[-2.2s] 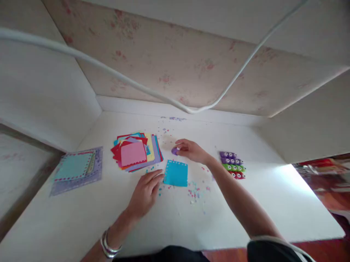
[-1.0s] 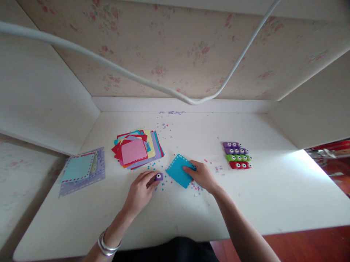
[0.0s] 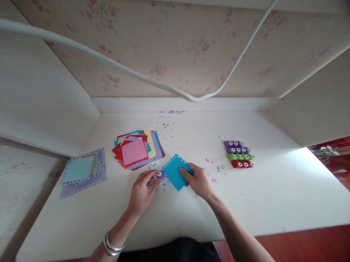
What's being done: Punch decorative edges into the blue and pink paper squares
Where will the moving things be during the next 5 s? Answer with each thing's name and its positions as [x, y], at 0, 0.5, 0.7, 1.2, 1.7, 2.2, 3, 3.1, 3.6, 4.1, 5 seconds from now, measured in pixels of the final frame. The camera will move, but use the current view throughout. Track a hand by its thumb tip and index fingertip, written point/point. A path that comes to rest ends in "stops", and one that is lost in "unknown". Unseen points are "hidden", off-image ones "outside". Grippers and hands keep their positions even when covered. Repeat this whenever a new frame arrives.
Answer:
purple craft punch: [160, 175] [160, 174] [160, 174] [160, 173] [160, 173] [160, 173] [158, 171] [158, 172] [155, 176] [150, 177] [226, 149]
left hand: [159, 179]/[158, 172] [159, 179]/[158, 172] [160, 179]/[159, 172] [161, 178]/[160, 171] [161, 178]/[159, 171] [161, 177]/[159, 171] [160, 170]/[161, 175] [160, 169]/[161, 175] [153, 175]/[155, 173] [153, 181]/[151, 172] [170, 183]/[173, 176]
right hand: [182, 169]/[183, 175] [180, 171]/[181, 176] [179, 172]/[180, 177] [177, 172]/[179, 177] [177, 172]/[179, 178] [177, 172]/[178, 177] [178, 173]/[179, 178] [178, 173]/[180, 179] [180, 171]/[182, 176] [184, 159]/[185, 150] [229, 152]/[227, 148]

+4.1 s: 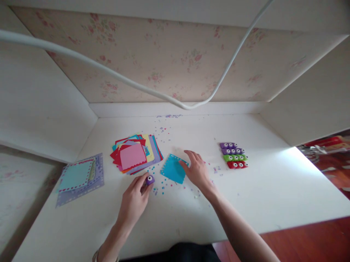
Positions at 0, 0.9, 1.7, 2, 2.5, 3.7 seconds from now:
blue paper square: [175, 169] [176, 169] [181, 186] stops
purple craft punch: [149, 180] [221, 150] [243, 144] stops
red craft punch: [230, 166] [230, 166] [230, 166] [230, 166] [230, 166] [219, 166]
left hand: [152, 184]/[150, 175] [169, 186]/[171, 178] [167, 196]/[172, 189] [173, 204]/[181, 198] [146, 200]/[149, 196] [164, 179]/[166, 172]
right hand: [182, 161]/[183, 152] [224, 153]/[222, 150] [242, 139]/[242, 137] [198, 163]/[195, 165] [181, 238]/[175, 237] [223, 159]/[218, 161]

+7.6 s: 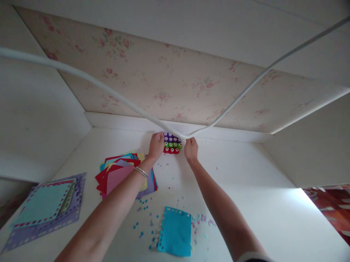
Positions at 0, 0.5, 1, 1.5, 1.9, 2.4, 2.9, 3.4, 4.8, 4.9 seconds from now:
blue paper square: [176, 231] [176, 231] [176, 231] [181, 227] [182, 211] [175, 206] [176, 206] [176, 206] [170, 214] [170, 214]
red craft punch: [167, 151] [166, 151] [165, 163] [152, 213] [153, 212] [151, 208] [151, 208] [154, 216] [151, 211] [151, 212]
right hand: [188, 137]/[183, 138] [177, 156]/[175, 158] [184, 192]/[180, 192] [186, 222]/[186, 210] [190, 209]/[191, 215] [182, 205]/[182, 210] [183, 204]/[181, 209] [183, 205]/[183, 211] [178, 212]/[175, 212] [177, 212]/[174, 213]

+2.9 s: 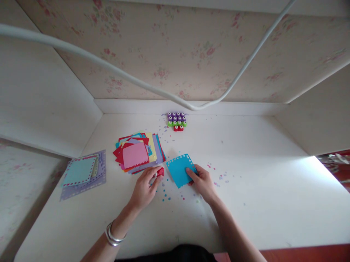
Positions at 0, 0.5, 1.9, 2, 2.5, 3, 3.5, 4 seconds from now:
blue paper square: [182, 170] [182, 170] [177, 176] [177, 175] [174, 177] stops
red craft punch: [160, 172] [164, 178] [161, 175] stops
left hand: [160, 177]/[161, 168] [166, 184]/[166, 171] [161, 180]/[161, 173] [161, 180]/[161, 173] [162, 180]/[161, 172] [162, 180]/[161, 172] [159, 179]/[157, 172] [161, 174]/[162, 173]
right hand: [188, 168]/[187, 173] [188, 169]/[189, 174] [183, 173]/[181, 175] [182, 173]/[180, 176] [179, 176]/[177, 178] [178, 176]/[176, 178] stops

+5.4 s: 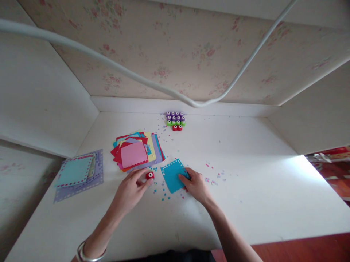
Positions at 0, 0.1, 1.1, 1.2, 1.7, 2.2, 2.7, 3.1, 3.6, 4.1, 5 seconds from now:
blue paper square: [175, 176] [176, 176] [177, 175] [179, 175] [182, 175] [189, 178] [195, 163] [187, 168] [192, 164] [187, 170] [184, 174]
red craft punch: [150, 175] [150, 176] [232, 156] stops
red craft punch: [175, 128] [175, 128] [175, 128] [175, 128] [175, 128] [175, 131] [170, 161] [172, 173] [176, 176] [169, 176] [169, 175]
left hand: [151, 178]/[151, 170] [152, 181]/[150, 171] [172, 190]/[177, 184] [174, 192]/[180, 186] [175, 149]/[175, 146] [176, 133]/[178, 130] [170, 163]/[169, 157] [171, 174]/[171, 171] [175, 180]/[178, 171] [172, 180]/[172, 174] [171, 179]/[172, 173]
right hand: [181, 175]/[180, 176] [182, 174]/[181, 169] [231, 157]/[231, 155] [233, 157]/[233, 156] [198, 165]/[198, 156] [195, 172]/[194, 168] [203, 164]/[200, 169] [192, 170]/[191, 171] [198, 168]/[196, 171] [193, 173]/[192, 176] [189, 177]/[187, 179]

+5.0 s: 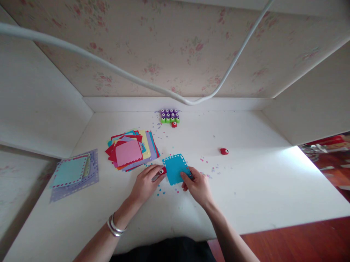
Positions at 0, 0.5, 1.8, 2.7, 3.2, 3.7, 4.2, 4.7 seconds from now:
left hand: [165, 175]/[166, 169] [164, 176]/[164, 167] [162, 175]/[163, 168] [164, 166]/[164, 171] [164, 167]/[165, 172] [162, 173]/[164, 169] [161, 174]/[163, 168] [158, 173]/[159, 167]

